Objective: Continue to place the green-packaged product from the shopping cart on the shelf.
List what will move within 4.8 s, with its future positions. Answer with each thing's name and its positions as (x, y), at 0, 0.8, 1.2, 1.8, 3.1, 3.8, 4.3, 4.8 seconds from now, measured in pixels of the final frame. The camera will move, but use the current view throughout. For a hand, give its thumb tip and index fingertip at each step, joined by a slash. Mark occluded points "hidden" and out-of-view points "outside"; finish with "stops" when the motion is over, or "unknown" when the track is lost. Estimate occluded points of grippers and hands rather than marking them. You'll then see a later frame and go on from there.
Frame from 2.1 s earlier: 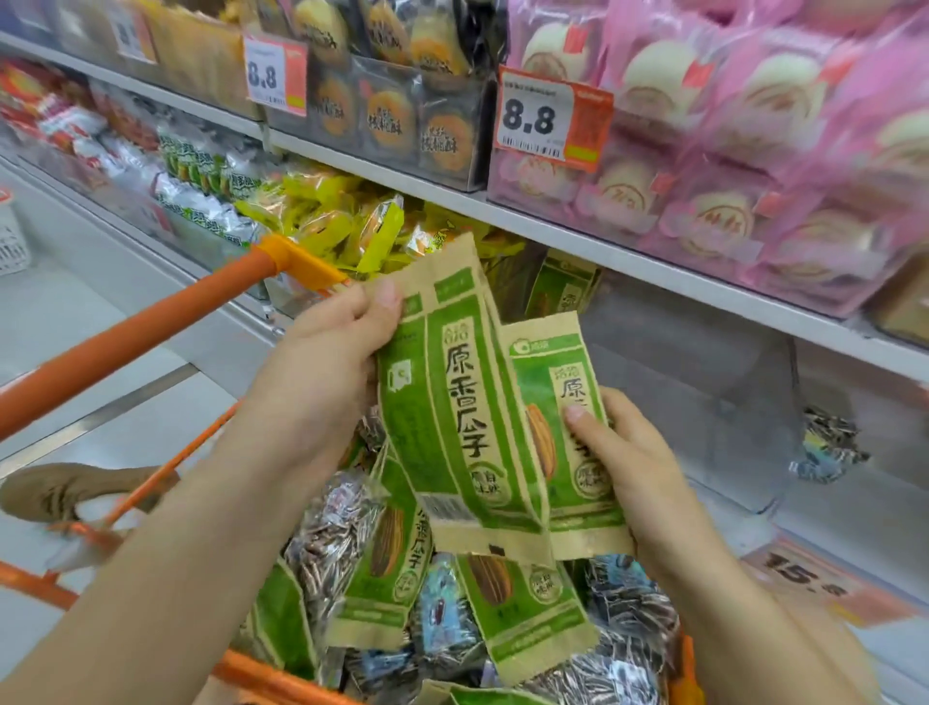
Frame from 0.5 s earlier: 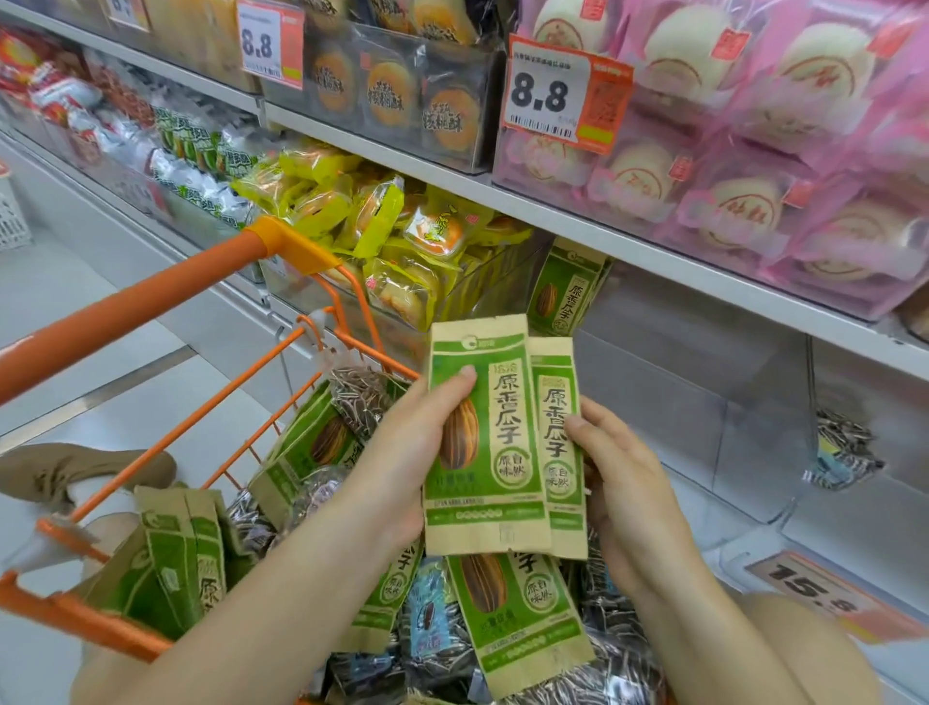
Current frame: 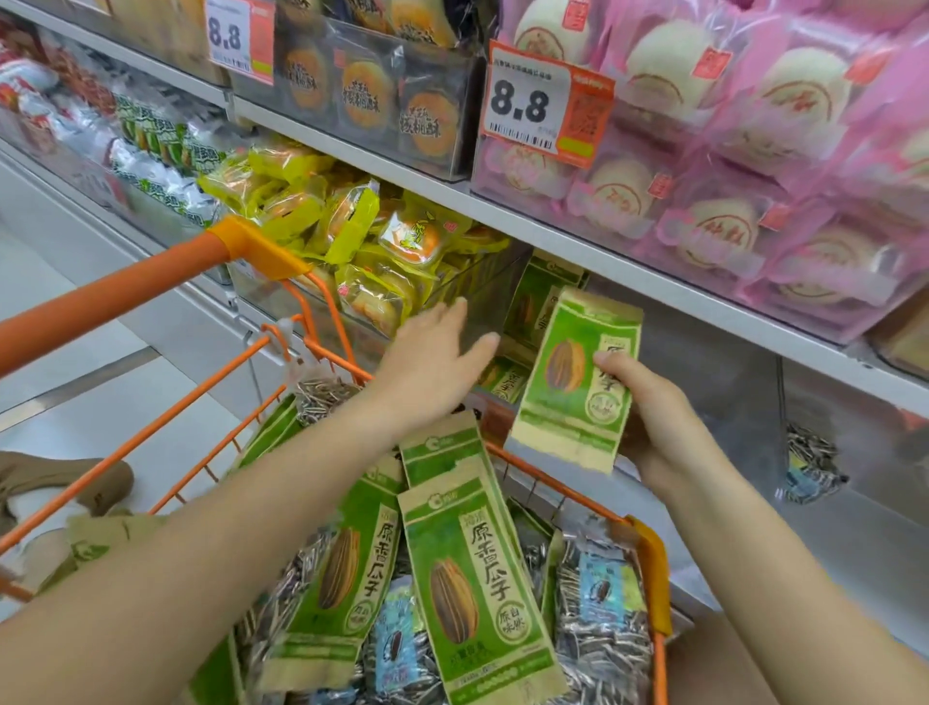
green sunflower seed packet: (578, 378) (491, 364) (493, 348) (513, 324) (522, 322) stops
green sunflower seed packet: (476, 589) (476, 589) (476, 589) (476, 589) (476, 589) (476, 589) (476, 589) (512, 543)
left hand: (493, 329)/(463, 296) (468, 372)/(438, 311) (469, 373)/(439, 311) (468, 370)/(438, 310) (467, 372)/(439, 312) (465, 361)/(435, 305) (420, 384)/(420, 362) (410, 431)/(405, 409)
right hand: (589, 358)/(575, 367) (505, 348)/(513, 372) (492, 358)/(501, 359) (505, 341)/(545, 309) (521, 325)/(562, 317) (570, 321)/(594, 321) (471, 561)/(501, 519) (499, 540)/(503, 502)

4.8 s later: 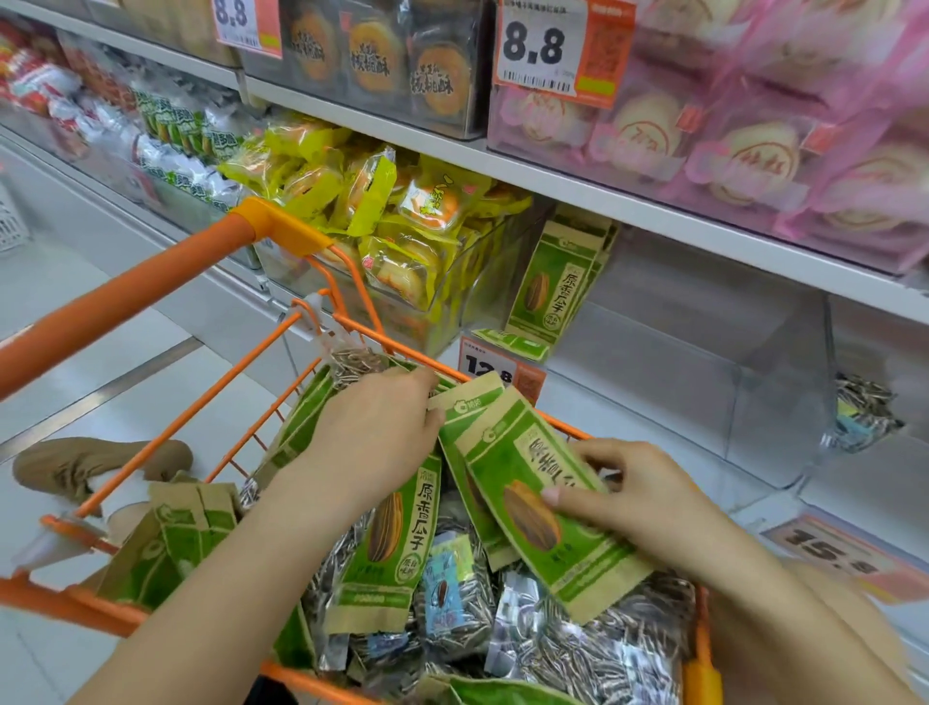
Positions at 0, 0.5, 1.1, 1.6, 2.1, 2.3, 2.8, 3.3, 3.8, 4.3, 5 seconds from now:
green sunflower seed packet: (549, 501) (582, 424) (571, 406) (499, 406) (603, 354) (575, 357) hidden hidden hidden hidden hidden
green sunflower seed packet: (388, 545) (385, 533) (485, 422) (570, 413) (677, 376) (661, 363) (593, 301) (555, 323) (548, 311) (536, 295) (534, 296)
left hand: (442, 394)/(436, 374) (410, 415)/(395, 395) (461, 305)/(458, 325) (510, 269)/(502, 275) (512, 328)/(518, 328) (535, 273)/(532, 279) (520, 276)/(525, 238) (491, 339)/(500, 326) stops
right hand: (535, 493)/(538, 458) (588, 419)/(578, 412) (565, 395)/(547, 384) (574, 401)/(542, 390) (667, 360)/(647, 360) (646, 345)/(629, 355) (589, 290)/(585, 298) (546, 329)/(553, 327) (528, 340)/(538, 331) (525, 321)/(552, 292) (524, 323)/(605, 269)

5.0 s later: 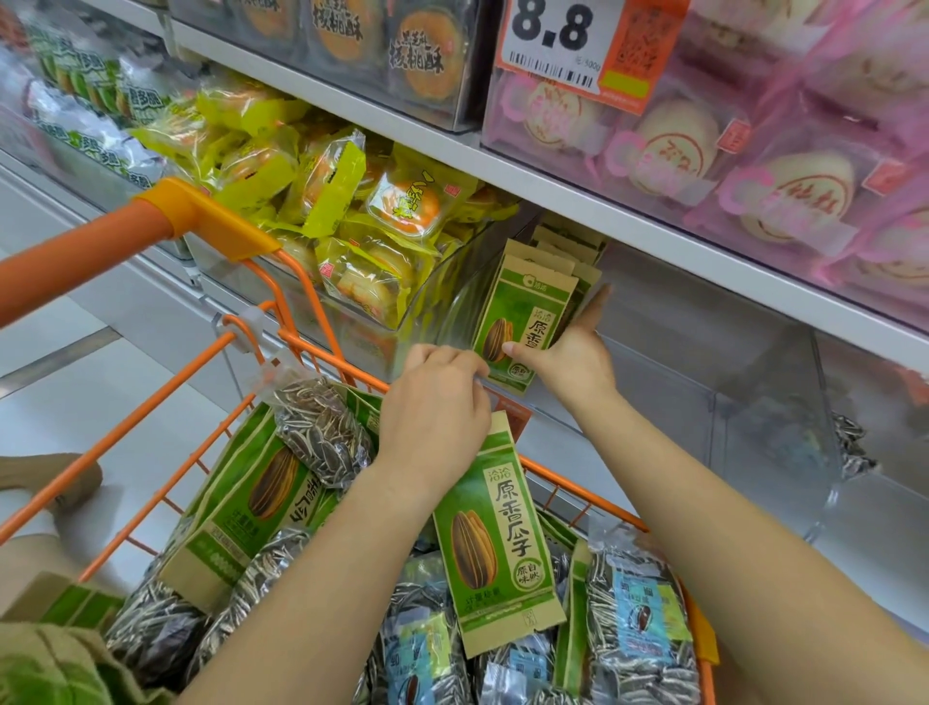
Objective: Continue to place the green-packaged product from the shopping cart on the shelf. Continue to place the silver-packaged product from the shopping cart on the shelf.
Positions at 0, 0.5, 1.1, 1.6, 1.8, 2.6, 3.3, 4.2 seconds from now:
green sunflower seed packet: (520, 317) (519, 324) (517, 340) stops
silver sunflower seed packet: (319, 426) (319, 426) (319, 426) (319, 426) (320, 442) (447, 496) (534, 452) (598, 414)
silver sunflower seed packet: (254, 589) (254, 589) (254, 589) (254, 589) (254, 589) (254, 589) (372, 487) (525, 437)
left hand: (474, 372)/(485, 357) (474, 372)/(485, 357) (478, 308)/(490, 300) (250, 369)/(303, 342) (218, 393)/(312, 360) (358, 431)/(359, 411) (421, 541)/(399, 430) (546, 478)/(526, 383)
right hand: (505, 343)/(593, 288) (496, 344)/(512, 330) (562, 338)/(583, 316) (520, 479)/(528, 495) (509, 461)/(516, 450) (439, 528)/(440, 453) (555, 449)/(530, 453) (591, 449)/(532, 418)

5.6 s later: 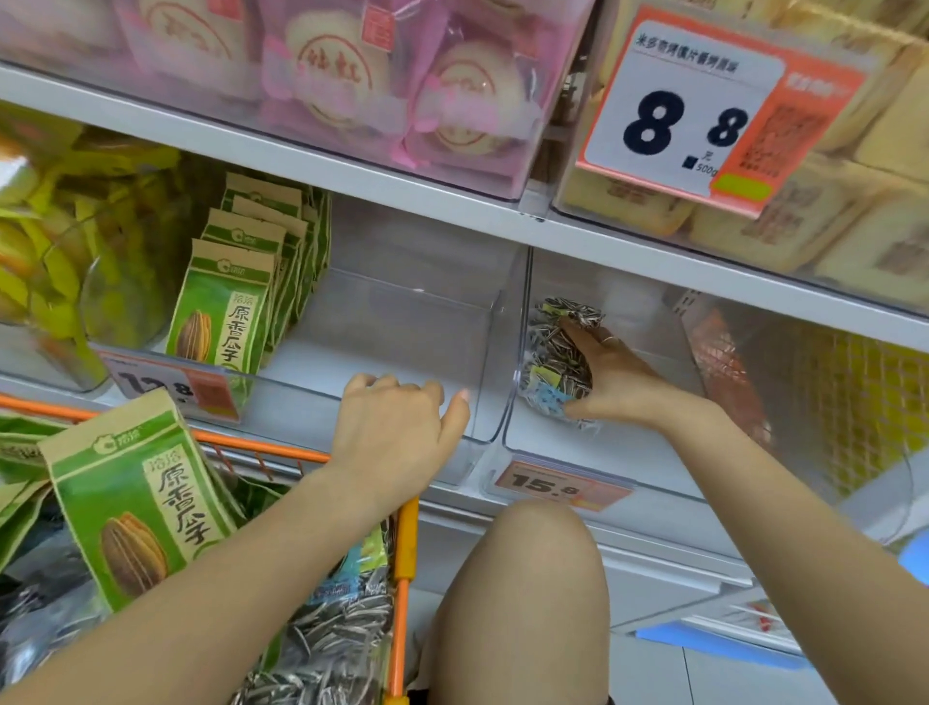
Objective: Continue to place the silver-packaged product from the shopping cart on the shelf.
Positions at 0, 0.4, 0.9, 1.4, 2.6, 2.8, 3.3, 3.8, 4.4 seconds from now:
silver sunflower seed packet: (353, 567) (353, 567) (353, 567) (353, 567) (356, 555) (355, 542) (447, 485) (355, 482) (319, 464)
silver sunflower seed packet: (322, 647) (322, 647) (322, 647) (322, 647) (322, 647) (322, 647) (308, 703) (172, 458) (214, 470)
left hand: (455, 390)/(422, 425) (450, 390)/(420, 432) (449, 392)/(422, 432) (386, 405)/(394, 389) (332, 568)/(287, 456) (311, 584)/(306, 465) outside/(316, 612) (77, 552)/(84, 444) (158, 482)/(127, 364)
right hand: (561, 405)/(561, 312) (556, 392)/(623, 319) (553, 395)/(593, 339) (600, 359)/(608, 331) (353, 579)/(340, 540) (317, 596)/(374, 483) (390, 538)/(420, 507) (293, 519)/(328, 478) (268, 484)/(265, 467)

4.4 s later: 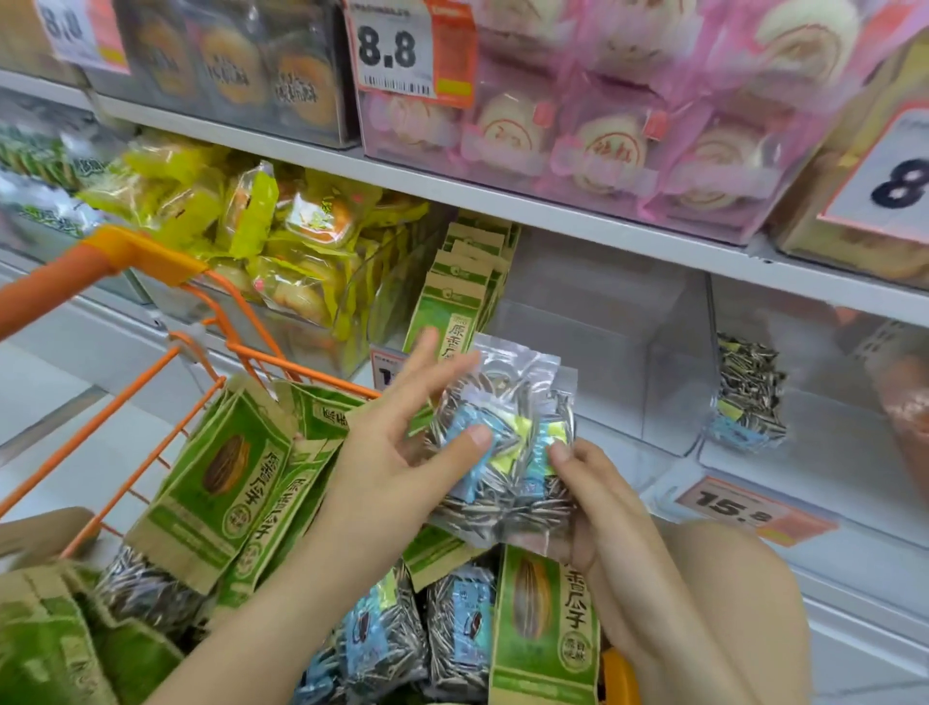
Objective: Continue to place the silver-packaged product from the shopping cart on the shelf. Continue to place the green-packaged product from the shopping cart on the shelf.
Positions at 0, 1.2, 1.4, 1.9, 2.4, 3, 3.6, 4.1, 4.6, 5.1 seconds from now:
green sunflower seed packet: (436, 549) (436, 549) (436, 549) (436, 549) (436, 549) (436, 549) (436, 549) (436, 549) (398, 492) (412, 430)
green sunflower seed packet: (225, 480) (225, 480) (225, 480) (225, 480) (225, 480) (225, 480) (225, 480) (233, 476) (241, 473) (238, 434)
silver sunflower seed packet: (486, 440) (857, 413) (801, 441) (741, 449) (741, 449) (743, 447) (741, 434) stops
left hand: (509, 432)/(496, 352) (660, 418)/(609, 384) (655, 437)/(605, 405) (653, 441)/(607, 410) (649, 439)/(600, 415) (652, 438)/(605, 411) (612, 437)/(597, 385) (326, 419)/(332, 388) (223, 445)/(190, 432) (244, 412)/(212, 404)
right hand: (547, 451)/(520, 445) (852, 451)/(876, 391) (809, 476)/(813, 402) (748, 490)/(740, 405) (755, 481)/(816, 414) (746, 465)/(806, 411) (775, 464)/(814, 416) (497, 479)/(491, 460) (417, 485)/(423, 451) (450, 428)/(437, 416)

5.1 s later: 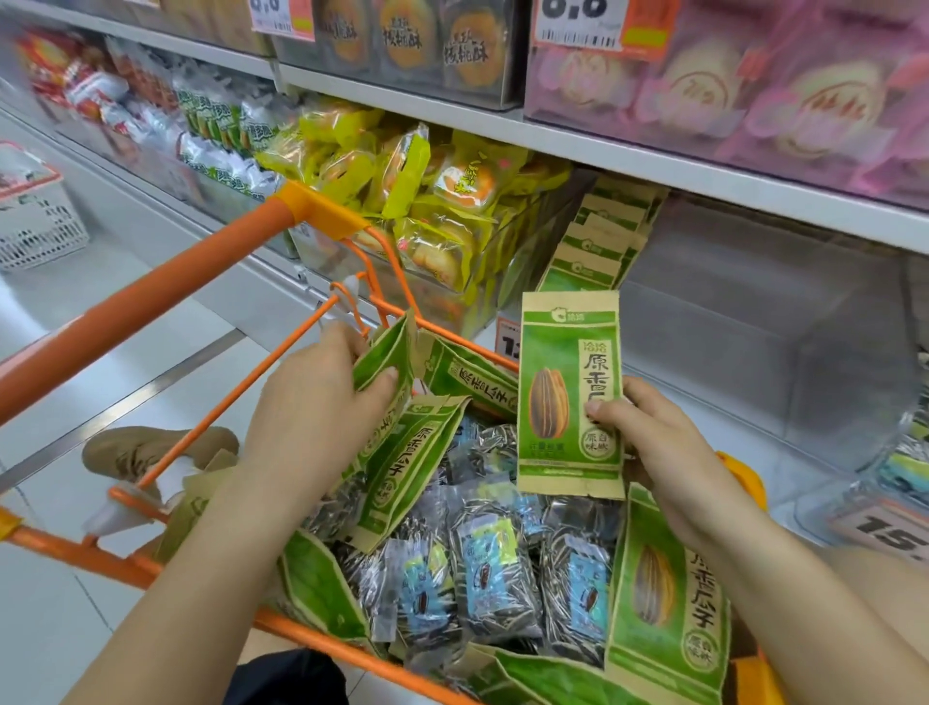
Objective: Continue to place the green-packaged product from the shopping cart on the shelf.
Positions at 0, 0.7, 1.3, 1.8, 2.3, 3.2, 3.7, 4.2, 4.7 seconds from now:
green sunflower seed packet: (570, 395) (557, 397) (595, 393) hidden hidden hidden hidden hidden hidden
green sunflower seed packet: (380, 381) (430, 400) (518, 384) (647, 382) (705, 316) (664, 251) (673, 274) (671, 273) (683, 255)
left hand: (397, 360)/(371, 349) (455, 449)/(429, 350) (497, 352)/(521, 345) (630, 335)/(648, 350) (590, 325)/(555, 301) (580, 338)/(555, 350) (580, 339)/(557, 353) (628, 360)/(590, 377) (624, 361)/(587, 371)
right hand: (586, 402)/(572, 389) (573, 405)/(562, 384) (587, 397)/(572, 376) (633, 384)/(628, 352) (706, 299)/(698, 310) (673, 233)/(704, 235) (685, 269)/(706, 256) (677, 264)/(700, 246) (663, 276)/(707, 245)

